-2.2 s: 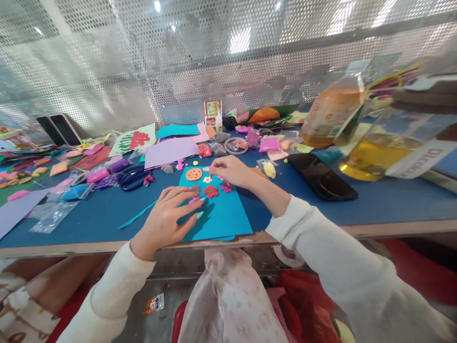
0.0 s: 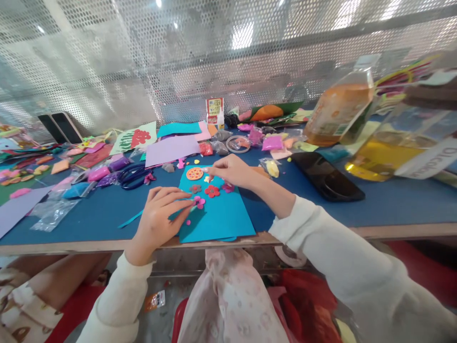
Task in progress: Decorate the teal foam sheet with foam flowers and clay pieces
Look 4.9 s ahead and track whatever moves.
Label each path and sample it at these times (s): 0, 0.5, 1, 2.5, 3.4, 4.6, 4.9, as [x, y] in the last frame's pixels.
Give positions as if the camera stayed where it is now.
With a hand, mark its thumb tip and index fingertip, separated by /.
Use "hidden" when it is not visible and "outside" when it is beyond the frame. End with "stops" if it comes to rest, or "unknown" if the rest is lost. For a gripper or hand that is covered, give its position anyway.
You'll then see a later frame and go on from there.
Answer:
left hand: [191, 210]/[195, 206] [188, 209]/[195, 208] [195, 212]/[197, 209] [177, 213]/[172, 208] [214, 176]/[218, 169] [190, 163]/[193, 161] [191, 164]/[193, 163]
right hand: [202, 170]/[211, 182] [206, 174]/[215, 184] [206, 173]/[213, 184] [212, 168]/[206, 172] unknown

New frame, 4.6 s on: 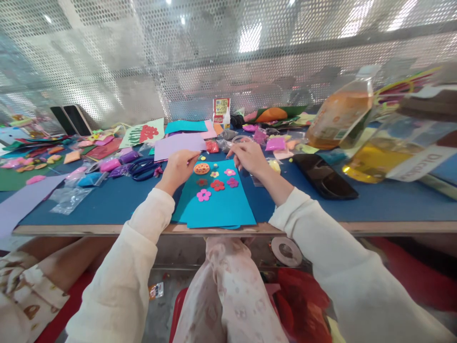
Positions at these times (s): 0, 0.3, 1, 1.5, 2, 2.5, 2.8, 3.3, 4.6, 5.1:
teal foam sheet with flowers: [219, 194] [219, 194] [219, 194] [219, 194] [219, 194] [219, 194] [219, 194] [219, 194] [224, 198] [214, 186]
left hand: [199, 157]/[201, 157] [200, 159]/[201, 158] [200, 163]/[203, 160] [202, 164]/[203, 161] [205, 185]/[208, 182] [204, 197]/[210, 196] [197, 202]/[207, 191] [196, 222]/[199, 208] [199, 163]/[194, 165] [192, 147]/[189, 143]
right hand: [228, 144]/[228, 159] [228, 144]/[228, 159] [228, 147]/[228, 160] [225, 149]/[227, 163] [224, 151]/[226, 163] [223, 151]/[226, 164] [223, 150]/[226, 164] [222, 151]/[226, 164] [222, 155]/[219, 159] [222, 151]/[223, 147]

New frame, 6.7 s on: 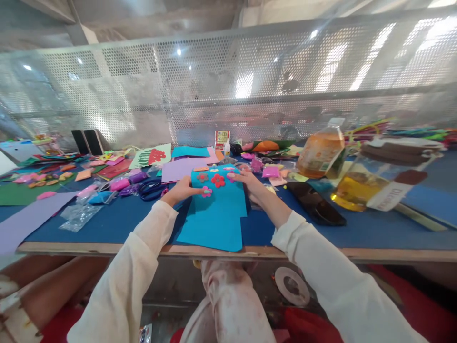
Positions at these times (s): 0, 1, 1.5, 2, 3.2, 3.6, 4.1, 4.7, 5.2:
teal foam sheet with flowers: [219, 191] [218, 199] [207, 186] [209, 183] [207, 186] [222, 197] [221, 197] [229, 201] [229, 201]
left hand: [209, 192]/[211, 182] [204, 182]/[202, 182] unknown
right hand: [227, 177]/[225, 175] [228, 172]/[228, 174] [224, 187]/[222, 186] [225, 186]/[225, 184] [226, 181]/[228, 171] [235, 177]/[236, 168] [226, 181]/[235, 168] [228, 183]/[230, 170] [229, 184]/[230, 174]

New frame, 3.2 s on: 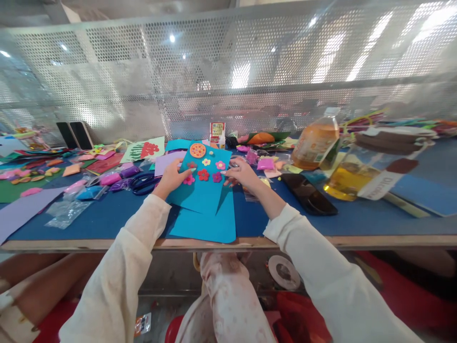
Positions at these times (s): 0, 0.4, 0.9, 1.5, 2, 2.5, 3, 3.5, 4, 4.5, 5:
teal foam sheet with flowers: [201, 179] [216, 190] [216, 190] [223, 194] stops
left hand: [194, 171]/[189, 163] [188, 172]/[186, 174] [186, 181]/[185, 173] [189, 182]/[194, 175] [179, 172]/[184, 169] [189, 182]/[191, 175] [180, 173]/[184, 170] [189, 179]/[189, 173] [188, 176]/[188, 176] [185, 177]/[184, 177] [183, 177]/[181, 177]
right hand: [220, 173]/[222, 164] [230, 170]/[230, 160] [220, 174]/[229, 161] [222, 176]/[225, 163] stops

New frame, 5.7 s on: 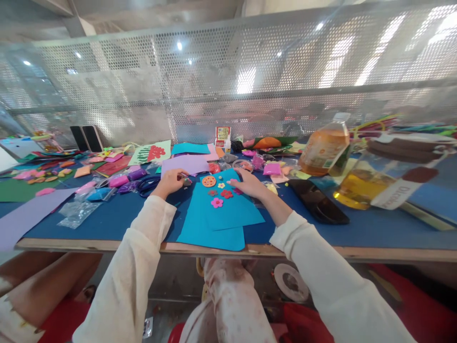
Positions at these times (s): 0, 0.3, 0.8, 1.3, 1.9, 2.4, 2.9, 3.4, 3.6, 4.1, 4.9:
left hand: [186, 179]/[189, 174] [188, 179]/[187, 180] [189, 182]/[194, 181] [183, 168]/[181, 161] [190, 183]/[192, 176] [191, 179]/[192, 179] [183, 172]/[189, 167] [193, 175]/[193, 170] [193, 175]/[194, 172] [195, 182]/[193, 183] [186, 171]/[184, 164]
right hand: [230, 181]/[230, 172] [229, 181]/[230, 172] [230, 181]/[233, 169] [229, 182]/[232, 172] [229, 184]/[231, 172] [229, 184]/[234, 166] [229, 184]/[237, 164] [229, 185]/[237, 163] [228, 185]/[237, 163] [229, 186]/[234, 164] [229, 186]/[234, 165]

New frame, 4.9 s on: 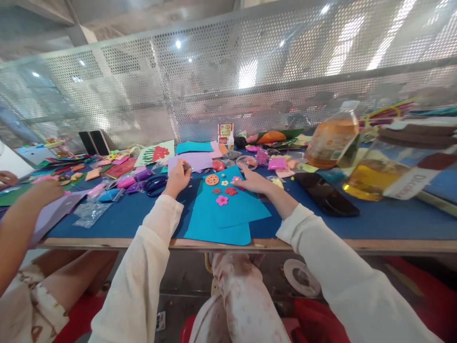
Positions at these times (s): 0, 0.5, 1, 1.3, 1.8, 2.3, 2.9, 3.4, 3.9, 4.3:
thin pink clay strip: hidden [183, 178] [183, 178] [183, 178] [183, 178] [183, 178] [183, 178] [191, 170] [188, 177] hidden
left hand: [190, 170]/[188, 163] [177, 161]/[180, 173] [153, 153]/[160, 166] [176, 176]/[165, 176] [168, 186]/[170, 182] [166, 159]/[168, 169] [163, 154]/[166, 162] [189, 167]/[190, 170] [183, 181]/[182, 179] [172, 172]/[168, 166]
right hand: [232, 183]/[237, 162] [232, 183]/[238, 162] [233, 182]/[237, 161] [233, 183]/[232, 168] [230, 184]/[229, 170] [232, 182]/[228, 170] [232, 183]/[231, 171] [232, 181]/[233, 168] stops

